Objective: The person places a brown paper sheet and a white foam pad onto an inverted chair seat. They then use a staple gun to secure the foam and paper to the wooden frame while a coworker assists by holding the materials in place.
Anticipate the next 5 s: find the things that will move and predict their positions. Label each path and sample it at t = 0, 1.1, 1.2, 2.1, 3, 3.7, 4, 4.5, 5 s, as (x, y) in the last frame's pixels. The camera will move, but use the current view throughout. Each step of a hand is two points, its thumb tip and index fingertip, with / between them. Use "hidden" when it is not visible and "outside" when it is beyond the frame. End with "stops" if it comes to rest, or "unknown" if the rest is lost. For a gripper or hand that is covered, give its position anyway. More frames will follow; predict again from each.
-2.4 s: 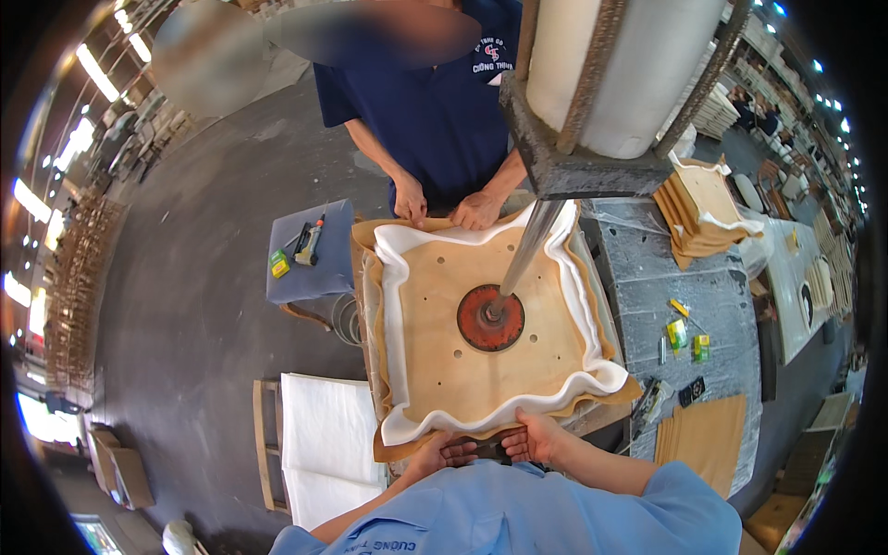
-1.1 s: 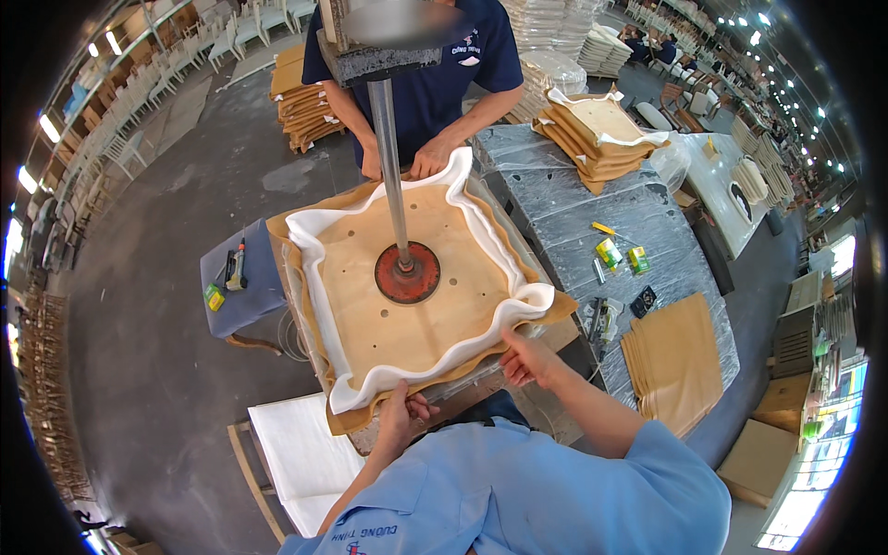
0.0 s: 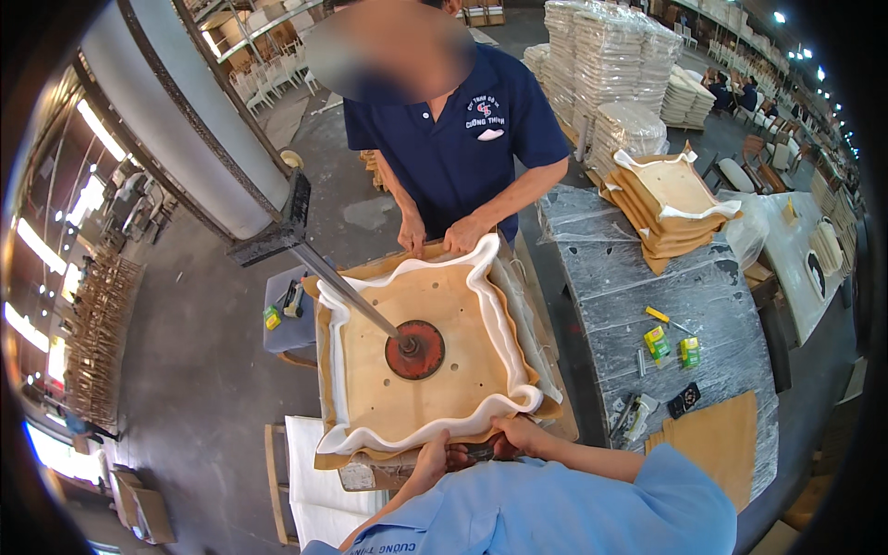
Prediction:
grey pneumatic staple gun: (635, 416) (635, 416) (633, 417) (627, 442) (534, 447) (529, 408) (523, 398) stops
wooden chair seat with white foam and brown cover: (415, 351) (417, 345) (415, 349) (419, 351) (420, 357) (431, 356) stops
left hand: (443, 427)/(465, 445) (415, 424)/(428, 441) (410, 427)/(424, 441) (431, 433)/(447, 449) (500, 423)/(493, 411) (504, 401)/(499, 398) stops
right hand: (490, 415)/(488, 441) (618, 434)/(619, 439) (625, 428)/(632, 431) (615, 445)/(630, 439) (518, 454)/(530, 433) (520, 416)/(525, 416) (513, 405)/(521, 406) stops

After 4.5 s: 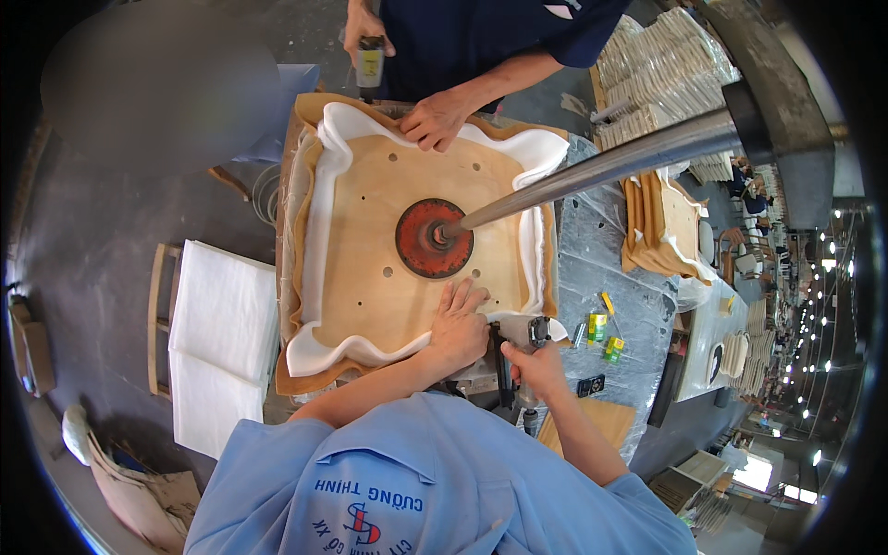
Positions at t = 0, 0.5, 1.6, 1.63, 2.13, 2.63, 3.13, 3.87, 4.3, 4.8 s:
grey pneumatic staple gun: (522, 343) (521, 341) (522, 330) (522, 329) (502, 365) (435, 372) (435, 373) (514, 383) (525, 347) (519, 336)
left hand: (488, 331)/(482, 326) (489, 334)/(484, 329) (398, 367)/(387, 358) (398, 367)/(386, 359) (401, 349)/(390, 349) (405, 348)/(395, 350) (405, 351)/(398, 352) (479, 346)/(477, 319) (483, 334)/(475, 319) (485, 331)/(491, 317)
right hand: (503, 346)/(507, 348) (502, 346)/(508, 347) (500, 336)/(508, 337) (499, 337)/(508, 338) (476, 371)/(484, 367) (413, 379)/(420, 383) (409, 377)/(421, 379) (496, 377)/(501, 369) (504, 348)/(509, 345) (500, 342)/(516, 334)

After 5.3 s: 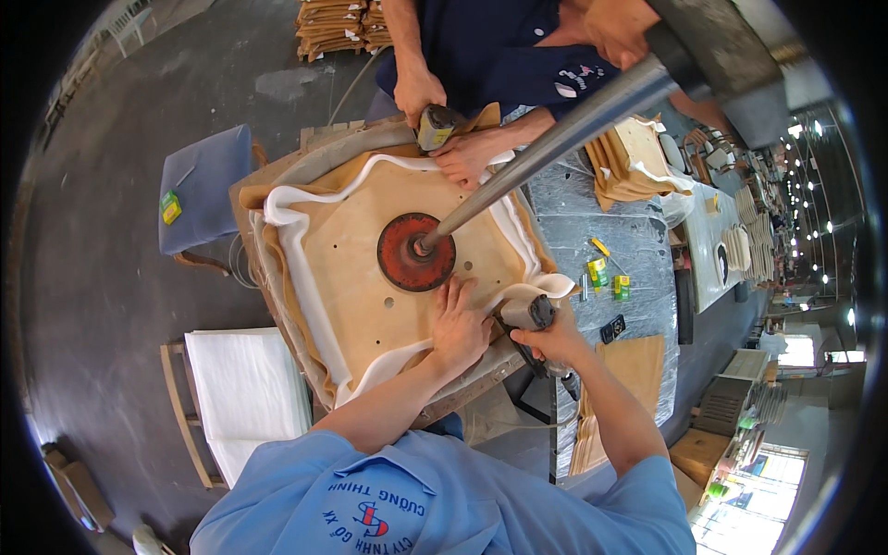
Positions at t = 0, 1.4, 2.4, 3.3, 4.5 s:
grey pneumatic staple gun: (526, 319) (520, 329) (519, 343) (505, 341) (495, 344)
left hand: (491, 325)/(483, 318) (481, 334)/(470, 329) (470, 350)/(457, 338) (468, 344)/(460, 344) (457, 348)/(450, 343)
right hand: (510, 334)/(520, 319) (502, 342)/(512, 336) (499, 351)/(508, 350) (489, 352)/(501, 347) (476, 356)/(490, 362)

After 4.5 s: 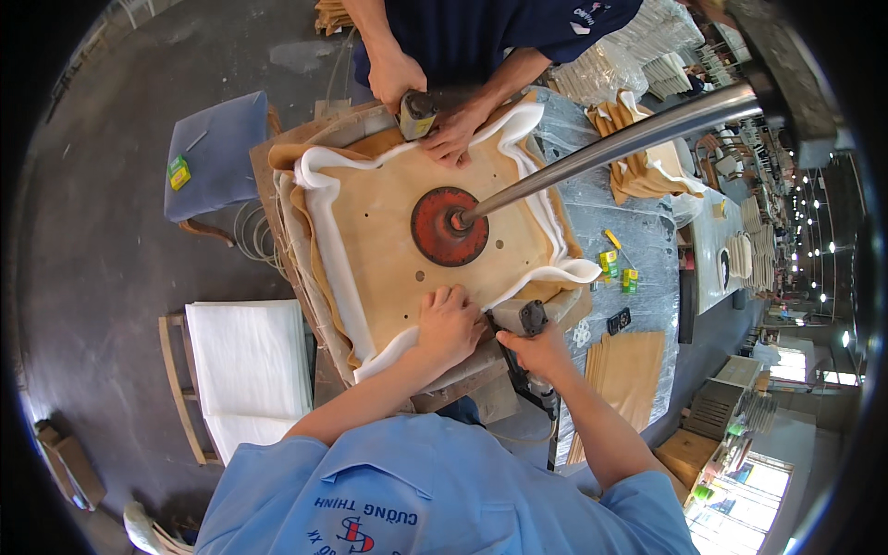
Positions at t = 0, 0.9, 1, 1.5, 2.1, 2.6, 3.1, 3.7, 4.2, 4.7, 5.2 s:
grey pneumatic staple gun: (519, 325) (517, 334) (514, 340) (513, 338) (506, 338) (501, 342) (493, 341) (509, 363) (501, 351) (509, 353) (512, 387)
left hand: (480, 327)/(473, 321) (470, 326)/(467, 321) (470, 324)/(467, 319) (467, 326)/(467, 321) (465, 339)/(457, 290) (461, 335)/(453, 282) (452, 333)/(450, 285) (366, 322)/(363, 300) (362, 314)/(363, 302) (371, 317)/(371, 301) (386, 323)/(385, 300)
right hand: (500, 336)/(512, 342) (496, 346)/(505, 346) (493, 351)/(502, 350) (490, 350)/(500, 350) (484, 348)/(495, 350) (478, 351)/(489, 353) (474, 353)/(485, 351) (487, 360)/(492, 361) (479, 358)/(491, 338) (484, 353)/(495, 346) (493, 378)/(500, 377)

